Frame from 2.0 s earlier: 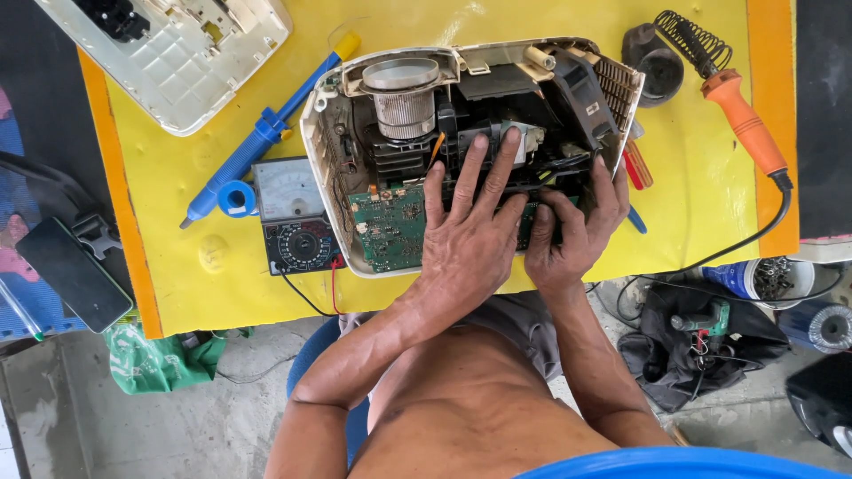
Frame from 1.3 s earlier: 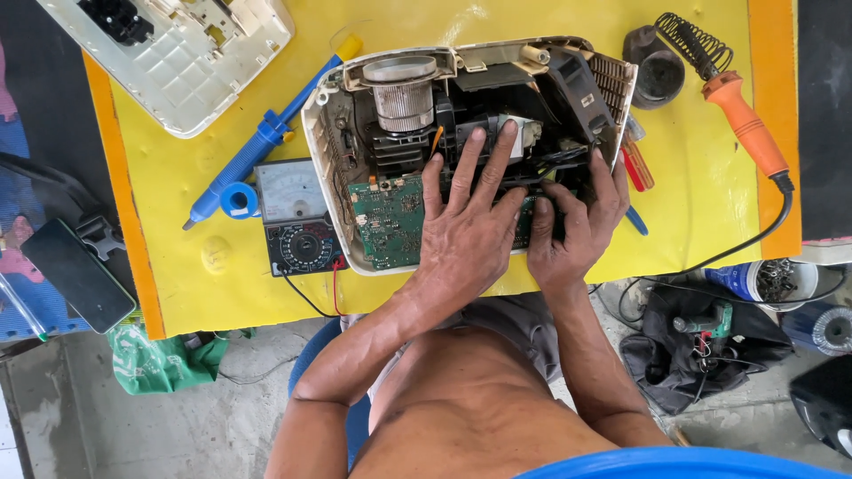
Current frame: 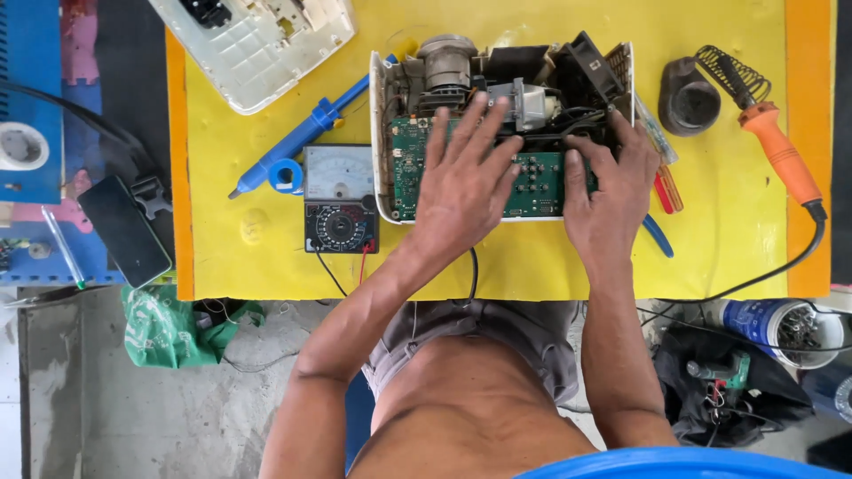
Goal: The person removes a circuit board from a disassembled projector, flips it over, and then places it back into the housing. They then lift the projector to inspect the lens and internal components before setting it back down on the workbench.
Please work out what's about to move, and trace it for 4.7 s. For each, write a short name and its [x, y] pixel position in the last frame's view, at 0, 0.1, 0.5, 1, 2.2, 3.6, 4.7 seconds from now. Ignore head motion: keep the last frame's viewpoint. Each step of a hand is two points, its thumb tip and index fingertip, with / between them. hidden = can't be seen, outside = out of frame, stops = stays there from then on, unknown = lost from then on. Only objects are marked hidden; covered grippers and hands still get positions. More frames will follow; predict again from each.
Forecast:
open white projector: [501, 133] [504, 134] [502, 136] [502, 135] [497, 129] [499, 135] [552, 144]
green circuit board: [482, 176] [482, 179] [478, 178] [477, 178] [479, 174] [480, 176] [512, 221]
left hand: [518, 166]/[520, 146] [459, 145]/[444, 108] [408, 147]/[400, 110] [420, 148]/[409, 111] [413, 130]/[408, 121] [430, 117]/[378, 69] [462, 226]/[378, 156]
right hand: [578, 148]/[570, 135] [565, 158]/[565, 149] [568, 160]/[566, 148] [572, 161]/[568, 151] [471, 123]/[481, 122] [574, 132]/[599, 107] [590, 212]/[687, 174]

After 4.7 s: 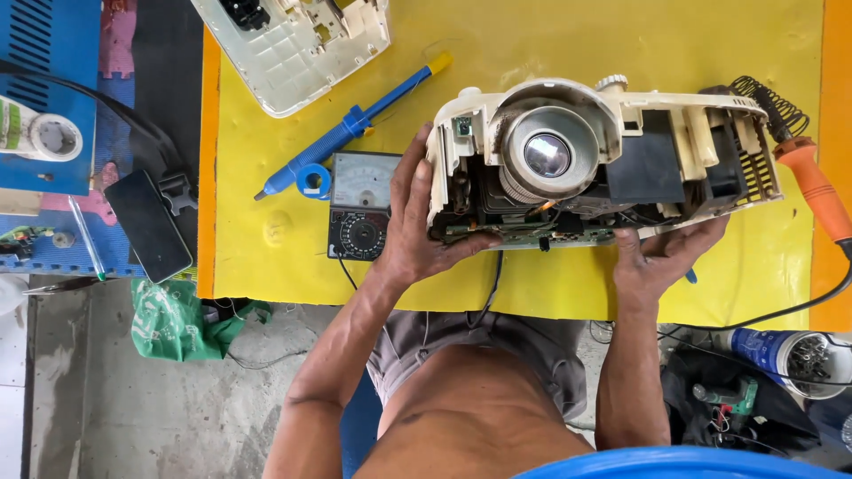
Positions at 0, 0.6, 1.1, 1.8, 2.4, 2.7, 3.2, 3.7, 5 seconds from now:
open white projector: [592, 162] [596, 168] [593, 170] [591, 166] [591, 163] [590, 163] [589, 165] [595, 167] [595, 182]
green circuit board: [546, 237] [551, 237] [532, 237] [531, 235] [526, 234] [526, 234] [522, 236] [539, 233] hidden
left hand: [496, 239]/[424, 166] [496, 240]/[424, 180] [497, 241]/[420, 178] [493, 227]/[493, 227] [490, 231]/[492, 229] [491, 232]/[491, 230] [491, 232]/[491, 230] [491, 232]/[494, 230] [498, 240]/[405, 220]
right hand: [622, 232]/[725, 199] [622, 259]/[638, 247] [544, 248]/[534, 228] [534, 248]/[525, 226] [531, 249]/[524, 225] [531, 250]/[523, 224] [524, 255]/[509, 230] [540, 252]/[554, 240] [532, 242]/[557, 237]

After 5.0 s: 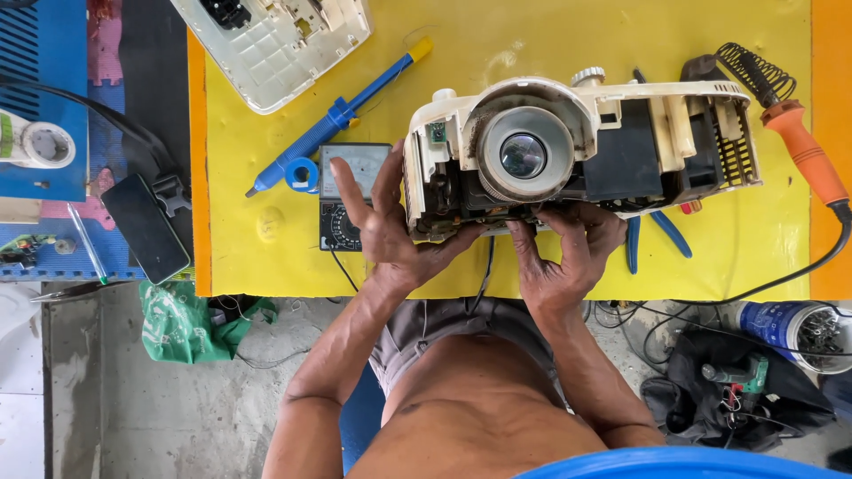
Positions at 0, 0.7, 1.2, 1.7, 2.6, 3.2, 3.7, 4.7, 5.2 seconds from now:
open white projector: [575, 154] [576, 163] [577, 162] [576, 161] [580, 155] [577, 163] [583, 154] [581, 165] [583, 175]
left hand: [484, 220]/[386, 202] [486, 230]/[395, 154] [483, 231]/[395, 154] [488, 225]/[396, 148] [486, 226]/[392, 142] [494, 227]/[403, 149] [487, 226]/[393, 140] [492, 235]/[388, 149] [492, 243]/[395, 170]
right hand: [517, 219]/[541, 213] [512, 224]/[540, 228] [516, 218]/[537, 231] [516, 212]/[534, 236] [516, 220]/[519, 216] [516, 222]/[516, 222] [514, 221]/[514, 218] [536, 242]/[528, 226] [538, 249]/[536, 238]

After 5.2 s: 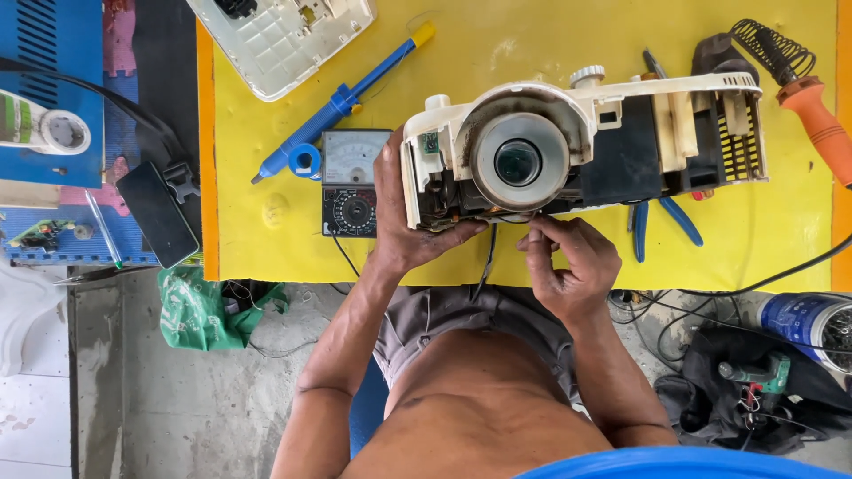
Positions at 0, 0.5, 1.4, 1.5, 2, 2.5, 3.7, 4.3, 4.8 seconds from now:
open white projector: [576, 149] [579, 168] [577, 157] [576, 156] [576, 159] [577, 162] [573, 149] [578, 131] [534, 87]
green circuit board: hidden hidden hidden hidden hidden hidden hidden [515, 205] [513, 152]
left hand: [486, 222]/[383, 143] [484, 236]/[384, 173] [467, 216]/[386, 153] [466, 217]/[386, 153] [471, 231]/[389, 159] [456, 227]/[388, 161] [484, 216]/[388, 146] [480, 202]/[380, 116] [462, 98]/[380, 25]
right hand: [532, 228]/[529, 216] [535, 238]/[525, 230] [518, 220]/[522, 218] [516, 220]/[522, 218] [515, 225]/[518, 219] [516, 222]/[521, 214] [508, 216]/[514, 211] [513, 199]/[516, 188] [682, 114]/[675, 159]

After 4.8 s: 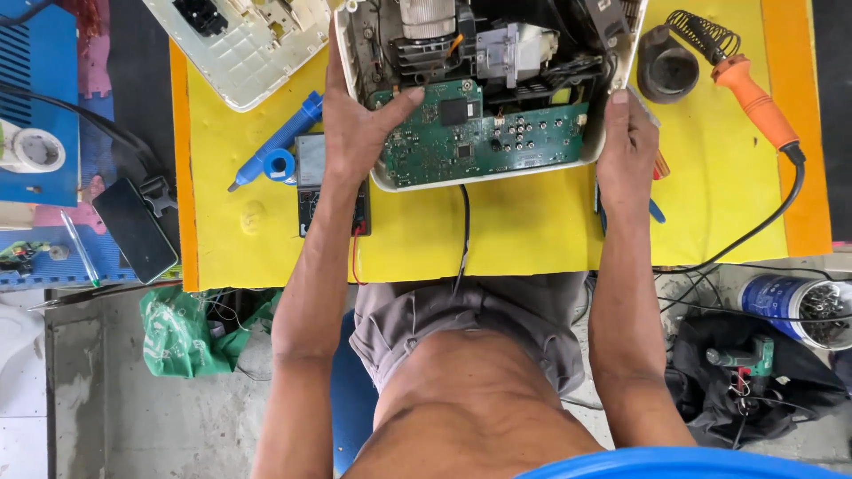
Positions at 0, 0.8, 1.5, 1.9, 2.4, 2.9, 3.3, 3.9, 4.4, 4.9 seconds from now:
green circuit board: [473, 140] [468, 120] [477, 117] [476, 118] [477, 117] [482, 116] [482, 117] [482, 117] [485, 115] [468, 119]
left hand: [421, 90]/[340, 30] [425, 90]/[356, 42] [536, 151]/[530, 91] [534, 154]/[529, 95] [506, 164]/[524, 96] [517, 162]/[527, 103] [522, 161]/[528, 104] [520, 163]/[530, 106] [516, 164]/[528, 104] [575, 89]/[579, 73]
right hand: [622, 93]/[622, 136] [567, 79]/[571, 66] [592, 44]/[598, 29] [609, 55]/[610, 29] [593, 57]/[618, 25] [590, 49]/[601, 44] [598, 63]/[595, 60] [604, 106]/[598, 85] [662, 69]/[657, 66] [621, 91]/[608, 63]

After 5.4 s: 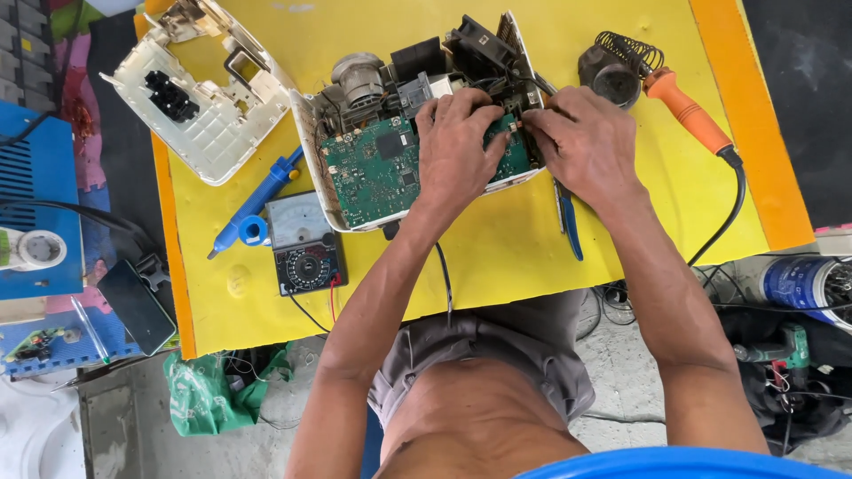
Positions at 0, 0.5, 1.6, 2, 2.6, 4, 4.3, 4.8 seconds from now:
green circuit board: [413, 166] [412, 167] [413, 165] [414, 164] [425, 168] [421, 183] [418, 177] [416, 172]
left hand: [506, 135]/[498, 114] [508, 133]/[499, 116] [507, 132]/[503, 122] [511, 130]/[507, 123] [510, 186]/[480, 123] [511, 205]/[486, 146] [510, 198]/[482, 138] [509, 192]/[496, 141]
right hand: [529, 114]/[530, 114] [528, 115]/[526, 118] [522, 121]/[519, 118] [524, 125]/[523, 113] [555, 183]/[541, 158] [542, 171]/[548, 170] [549, 158]/[546, 151] [538, 132]/[533, 133]

